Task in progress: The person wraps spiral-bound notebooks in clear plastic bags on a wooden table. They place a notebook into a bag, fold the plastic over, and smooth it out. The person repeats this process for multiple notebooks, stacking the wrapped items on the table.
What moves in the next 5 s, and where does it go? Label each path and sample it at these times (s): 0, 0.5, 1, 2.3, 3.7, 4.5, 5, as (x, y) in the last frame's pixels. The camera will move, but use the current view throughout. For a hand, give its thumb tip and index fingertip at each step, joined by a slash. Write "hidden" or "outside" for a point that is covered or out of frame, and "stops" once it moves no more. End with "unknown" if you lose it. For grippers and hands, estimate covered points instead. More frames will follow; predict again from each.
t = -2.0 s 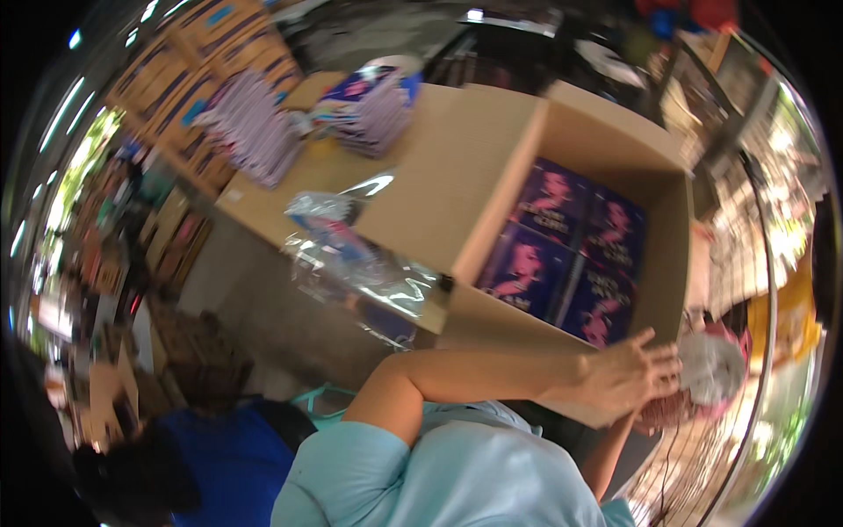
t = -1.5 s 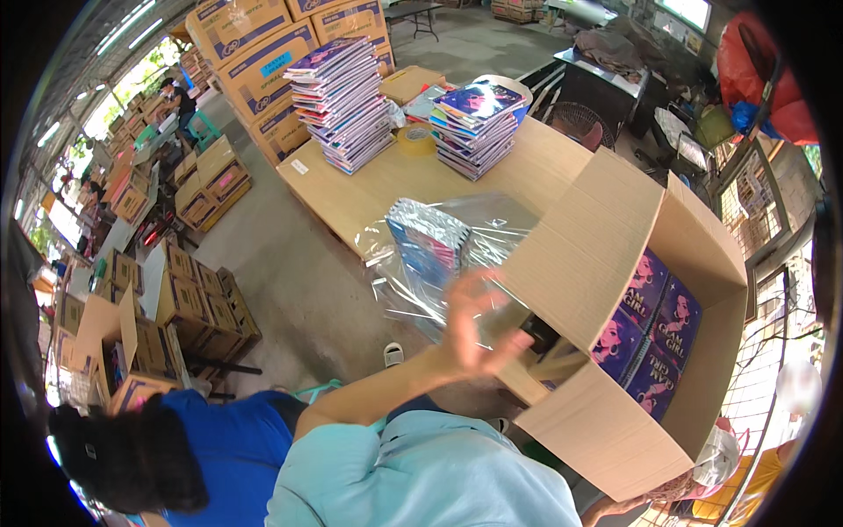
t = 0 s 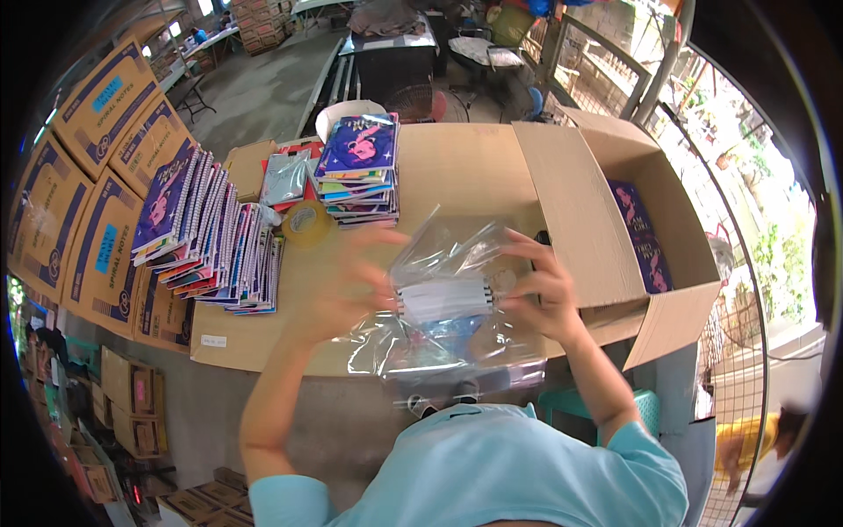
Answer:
left hand: (382, 321)/(388, 267) (447, 331)/(391, 295) (452, 347)/(419, 319) (411, 370)/(451, 325) (415, 355)/(434, 308) (419, 359)/(442, 310) (415, 357)/(442, 312)
right hand: (502, 311)/(512, 299) (476, 352)/(492, 273) (493, 301)/(497, 299) (458, 305)/(454, 296) (550, 283)/(567, 272) (557, 324)/(553, 326) (432, 292)/(437, 222)

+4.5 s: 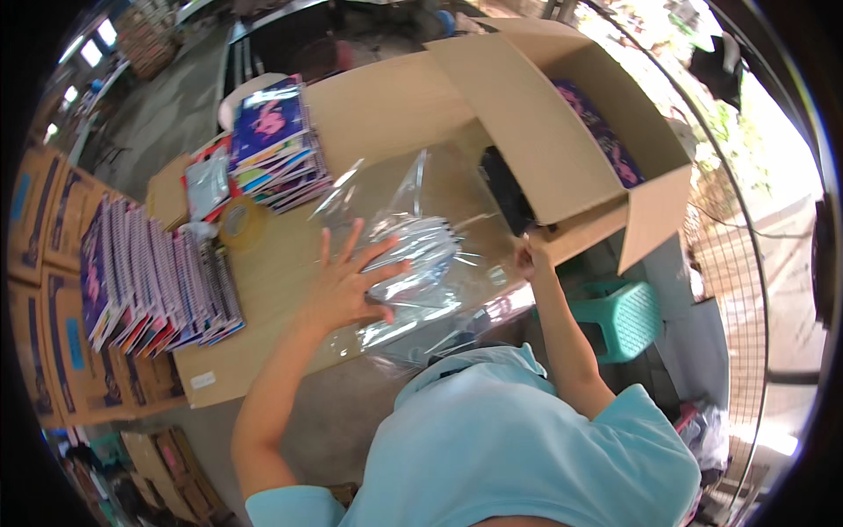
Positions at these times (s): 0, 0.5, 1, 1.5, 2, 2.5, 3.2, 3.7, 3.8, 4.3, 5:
plastic-wrapped bundle of spiral notebooks: (414, 258) (405, 272) (407, 261) (396, 265) (398, 263) (412, 262) (411, 267) (416, 258) stops
left hand: (398, 328)/(404, 268) (394, 326)/(404, 269) (376, 217)/(349, 176) (381, 295)/(358, 263) (384, 271)/(368, 279) (391, 272)/(388, 266) (398, 281)/(391, 254) (413, 285)/(402, 238) stops
right hand: (527, 238)/(524, 241) (386, 252)/(365, 177) (441, 272)/(434, 242) (433, 294)/(430, 247) (419, 240)/(422, 235) (427, 239)/(406, 214) (434, 291)/(424, 289) (508, 228)/(508, 210) (530, 206)/(533, 194) (539, 200)/(543, 197) (430, 280)/(436, 286)

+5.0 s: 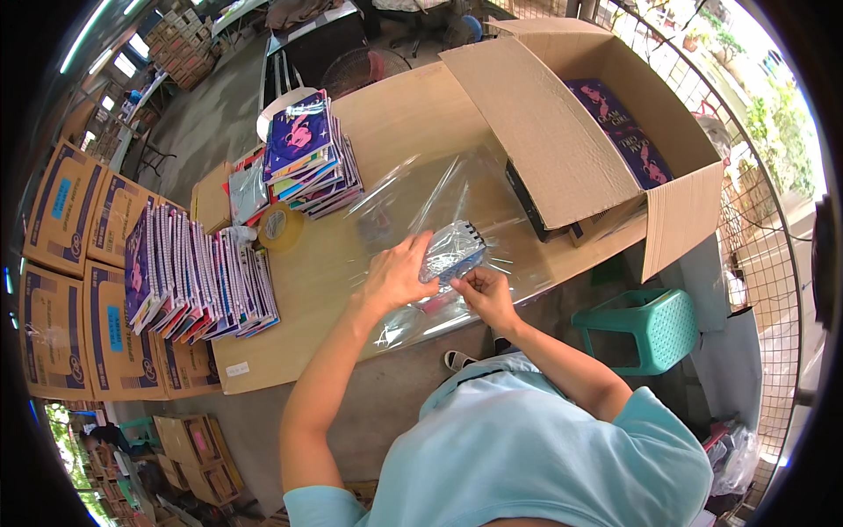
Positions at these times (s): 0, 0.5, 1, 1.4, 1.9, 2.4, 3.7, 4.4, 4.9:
plastic-wrapped bundle of spiral notebooks: (445, 256) (464, 292) (596, 186) (646, 93) (601, 99) (598, 88) stops
clear plastic sheet: (441, 237) (441, 237) (441, 237) (456, 236) (435, 240) (424, 243) (438, 252) (425, 242) (425, 242)
left hand: (433, 282)/(428, 235) (481, 333)/(476, 301) (407, 318)/(395, 288) (408, 321)/(395, 284) (410, 319)/(389, 285) (360, 236)/(357, 234) (419, 352)/(421, 320) (264, 200)/(264, 203) (278, 124)/(291, 140)
right hand: (453, 283)/(459, 289) (481, 268)/(474, 276) (646, 285)/(663, 164) (672, 104)/(674, 77) (607, 136)/(590, 99) (455, 313)/(437, 284) (522, 316)/(490, 298) (399, 164)/(404, 147) (325, 125)/(324, 134)

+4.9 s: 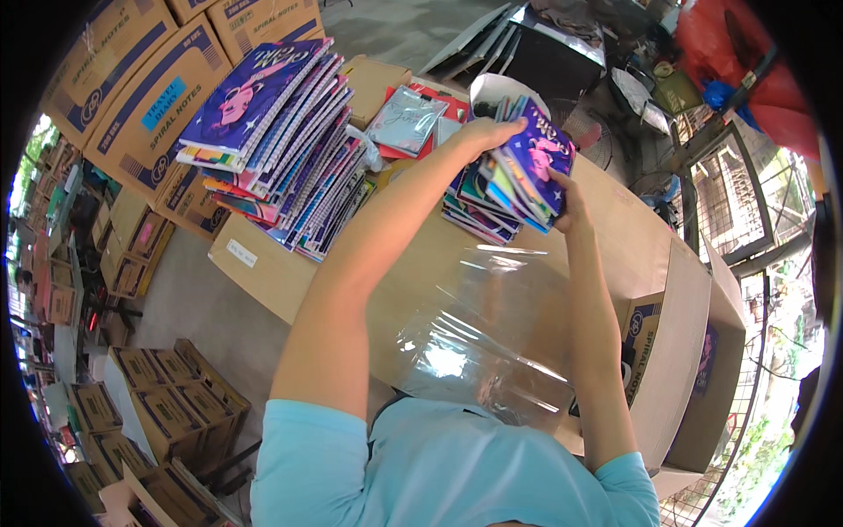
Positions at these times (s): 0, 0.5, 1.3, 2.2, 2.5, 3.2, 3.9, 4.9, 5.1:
stack of spiral notebooks with blue-pink back cover: (529, 165) (538, 174) (564, 390) (539, 363) (530, 362) (528, 356) (506, 366) (510, 358) (510, 358)
clear plastic sheet: (490, 329) (490, 329) (490, 329) (490, 329) (490, 329) (490, 329) (490, 329) (502, 341) (506, 346)
left hand: (524, 123)/(508, 141) (521, 166)/(491, 160) (531, 399)/(559, 351) (507, 396)/(516, 317) (509, 379)/(511, 315) (511, 374)/(504, 322) (475, 373)/(482, 375) (430, 401)/(440, 396) (446, 382)/(450, 379)
right hand: (547, 168)/(534, 169) (555, 184)/(548, 182) (622, 403)/(607, 352) (523, 399)/(568, 356) (516, 384)/(559, 354) (516, 369)/(543, 361) (506, 337)/(516, 326) (501, 395)/(515, 379) (460, 427)/(474, 399)

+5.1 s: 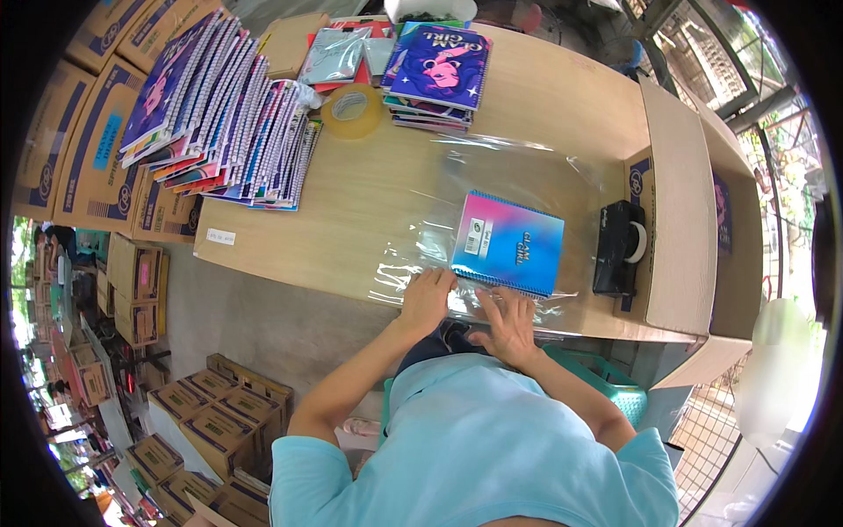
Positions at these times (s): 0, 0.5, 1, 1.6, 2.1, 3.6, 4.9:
stack of spiral notebooks with blue-pink back cover: (508, 242) (508, 242) (508, 242) (508, 242) (508, 242) (504, 242) (489, 266)
clear plastic sheet: (498, 231) (503, 233) (506, 234) (513, 234) (515, 233) (502, 225) (489, 245)
left hand: (448, 288)/(450, 283) (448, 266)/(439, 275) (461, 329)/(471, 313) (451, 289)/(454, 265) (416, 280)/(427, 251) (497, 271)/(512, 243) (487, 332)/(502, 299)
right hand: (479, 332)/(480, 295) (450, 331)/(461, 301) (487, 312)/(486, 308) (514, 337)/(522, 312) (600, 277)/(603, 273) (527, 183)/(534, 189) (493, 211)/(499, 225)

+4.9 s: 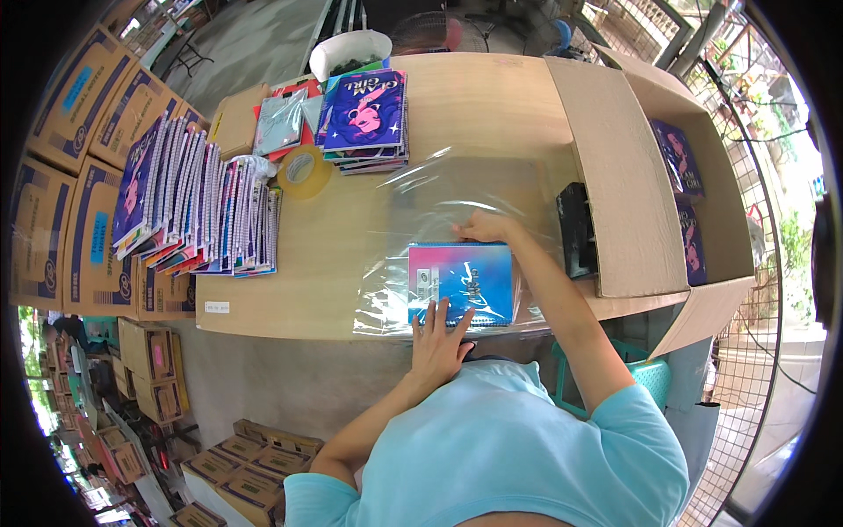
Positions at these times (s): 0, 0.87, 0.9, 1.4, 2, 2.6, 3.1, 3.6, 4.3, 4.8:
clear plastic sheet: (457, 263) (454, 252) (455, 254) (461, 279) (464, 279) (464, 283) stops
left hand: (470, 345)/(474, 311) (469, 338)/(467, 302) (469, 337)/(467, 301) (477, 332)/(477, 297) (480, 323)/(466, 287) (471, 327)/(463, 288) (464, 313)/(464, 284) (472, 326)/(475, 294) (478, 326)/(481, 293) (479, 334)/(478, 295)
right hand: (451, 231)/(463, 242) (469, 202)/(467, 196) (468, 203)/(465, 197) (469, 254)/(460, 249) (469, 289)/(462, 282) (462, 304)/(464, 285) (480, 330)/(490, 291) (600, 238)/(611, 224) (596, 273)/(594, 273) (452, 297)/(463, 284)

